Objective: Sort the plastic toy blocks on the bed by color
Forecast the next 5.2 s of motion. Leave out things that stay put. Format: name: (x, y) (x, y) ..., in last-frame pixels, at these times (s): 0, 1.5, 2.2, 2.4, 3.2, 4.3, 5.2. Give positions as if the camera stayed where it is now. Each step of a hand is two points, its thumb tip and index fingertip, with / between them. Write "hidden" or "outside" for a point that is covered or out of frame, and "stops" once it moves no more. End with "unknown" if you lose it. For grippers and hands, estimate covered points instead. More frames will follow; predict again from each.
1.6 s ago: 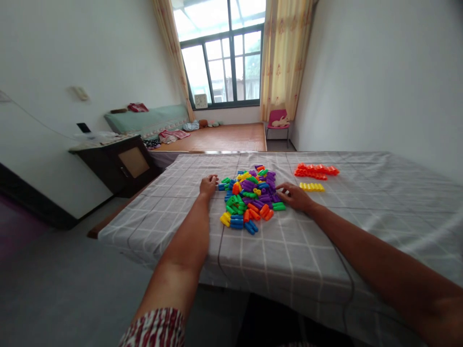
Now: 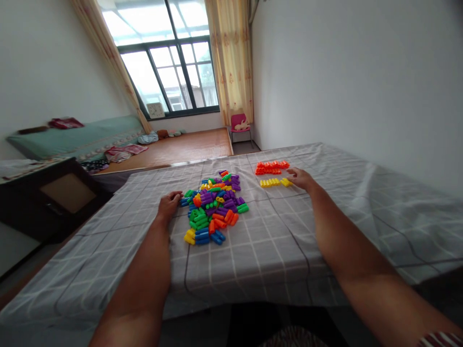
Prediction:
yellow toy block: hidden (218, 199) (282, 170) (280, 172) (279, 179) hidden hidden
yellow toy block: hidden hidden (219, 191) (219, 191) (219, 191) (222, 188) (249, 190)
right hand: (287, 178)/(286, 175) (223, 203)/(219, 201) (281, 170)/(285, 170) (281, 172)/(285, 172) (276, 181)/(272, 176) (219, 193)/(215, 182) (250, 195)/(244, 185)

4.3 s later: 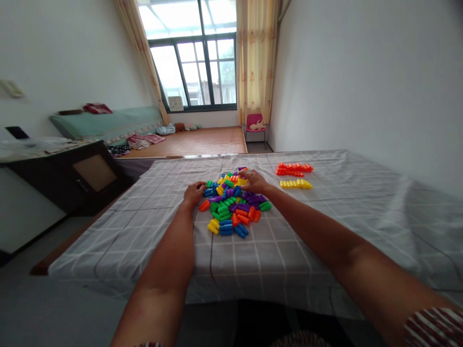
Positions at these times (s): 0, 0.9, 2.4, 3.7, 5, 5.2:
yellow toy block: (243, 182) (270, 188) (284, 184) hidden hidden hidden
yellow toy block: hidden hidden (240, 182) (286, 182) hidden hidden
yellow toy block: hidden hidden hidden hidden (280, 179) (293, 194)
right hand: (241, 187)/(237, 176) (271, 192)/(265, 182) (240, 188)/(236, 180) (284, 185)/(283, 177) (275, 184)/(276, 177) (289, 198)/(288, 193)

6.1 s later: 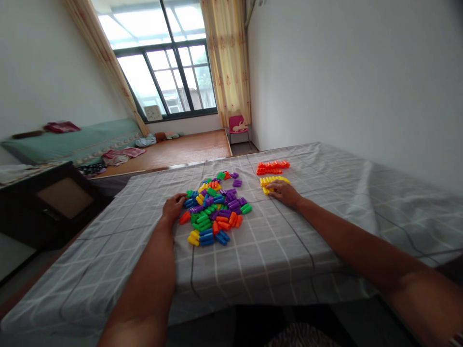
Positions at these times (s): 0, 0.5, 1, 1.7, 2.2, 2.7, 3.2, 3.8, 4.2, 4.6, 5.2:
yellow toy block: hidden hidden hidden hidden (235, 188) (281, 190) (278, 190) (278, 190) hidden hidden hidden
right hand: (268, 194)/(265, 189) (290, 185)/(289, 178) (291, 181)/(286, 174) (217, 207)/(217, 205) (236, 186)/(236, 182) (280, 188)/(284, 186) (282, 195)/(282, 189) (281, 193)/(283, 188) (268, 194)/(263, 189) (272, 193)/(266, 194) (270, 190)/(265, 191)

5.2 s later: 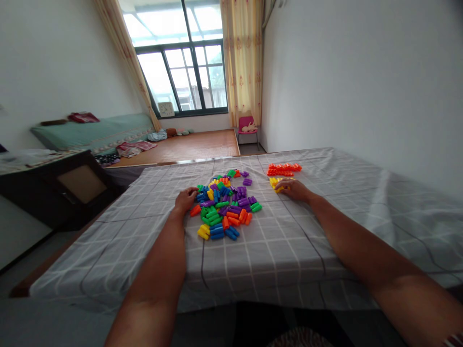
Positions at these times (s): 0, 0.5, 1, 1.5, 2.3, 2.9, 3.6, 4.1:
yellow toy block: (211, 195) (211, 195) (211, 195) (211, 195) (211, 195) (247, 182) (276, 200) (302, 183)
right hand: (280, 191)/(275, 191) (296, 194)/(300, 180) (292, 190)/(294, 181) (277, 190)/(273, 189) (220, 196)/(208, 198) (249, 185)/(246, 183) (270, 199)/(271, 195) (303, 187)/(300, 181)

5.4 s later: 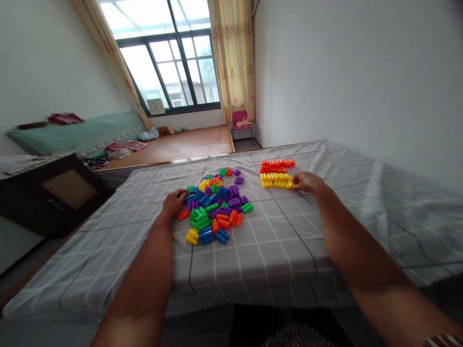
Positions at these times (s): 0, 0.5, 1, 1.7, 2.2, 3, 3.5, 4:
yellow toy block: (192, 236) (192, 236) (190, 219) (291, 181) stops
right hand: (294, 190)/(295, 185) (228, 203)/(227, 201) (192, 223)/(183, 221) (291, 178)/(294, 178) (289, 177)/(291, 174) (269, 178)/(270, 177) (203, 186)/(201, 182) (222, 189)/(219, 185)

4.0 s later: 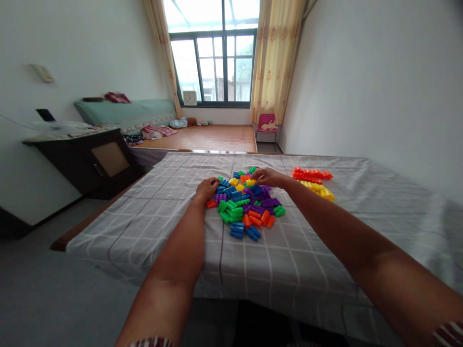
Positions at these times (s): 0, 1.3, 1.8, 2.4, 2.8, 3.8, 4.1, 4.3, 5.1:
yellow toy block: (250, 182) (337, 184) (331, 189) (334, 191) (334, 191) (334, 191) (334, 191) (334, 191) hidden
yellow toy block: (234, 182) (234, 182) (234, 182) (234, 182) (243, 182) (268, 181) (267, 178) (263, 177) (328, 186)
left hand: (218, 183)/(220, 182) (217, 182)/(218, 181) (216, 182)/(218, 181) (217, 183)/(219, 182) (217, 183)/(220, 182) (216, 182)/(218, 181) (230, 174)/(232, 172) (249, 185)/(248, 177) (231, 180)/(227, 175)
right hand: (254, 185)/(251, 181) (334, 187)/(330, 180) (331, 190)/(329, 183) (271, 180)/(264, 177) unknown

